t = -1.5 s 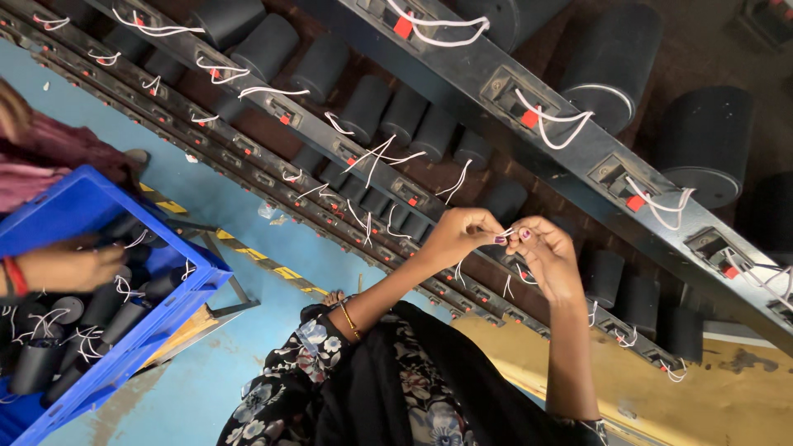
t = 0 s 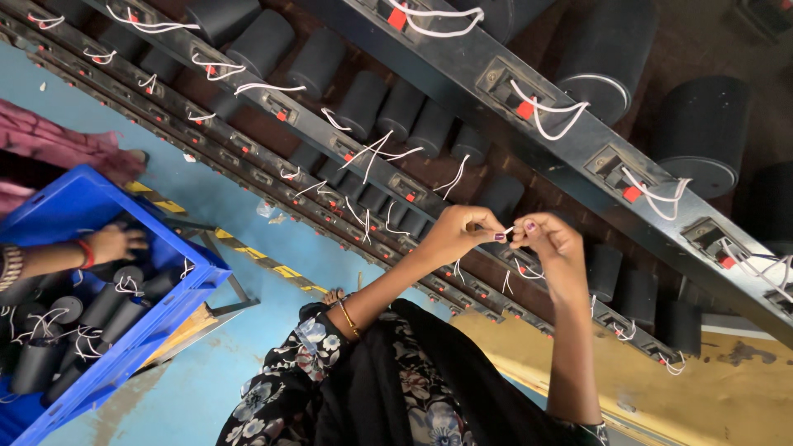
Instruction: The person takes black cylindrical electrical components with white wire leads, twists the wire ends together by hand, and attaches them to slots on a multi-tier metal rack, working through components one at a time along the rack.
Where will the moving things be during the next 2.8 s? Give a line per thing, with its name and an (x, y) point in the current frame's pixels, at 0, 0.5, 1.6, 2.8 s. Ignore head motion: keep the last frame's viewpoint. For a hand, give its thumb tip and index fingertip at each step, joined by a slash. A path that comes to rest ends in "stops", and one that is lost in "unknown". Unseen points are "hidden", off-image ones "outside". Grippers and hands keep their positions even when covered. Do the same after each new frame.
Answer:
right hand: (528, 224)/(516, 226) (522, 232)/(519, 225) (512, 230)/(511, 228) (521, 225)/(510, 222)

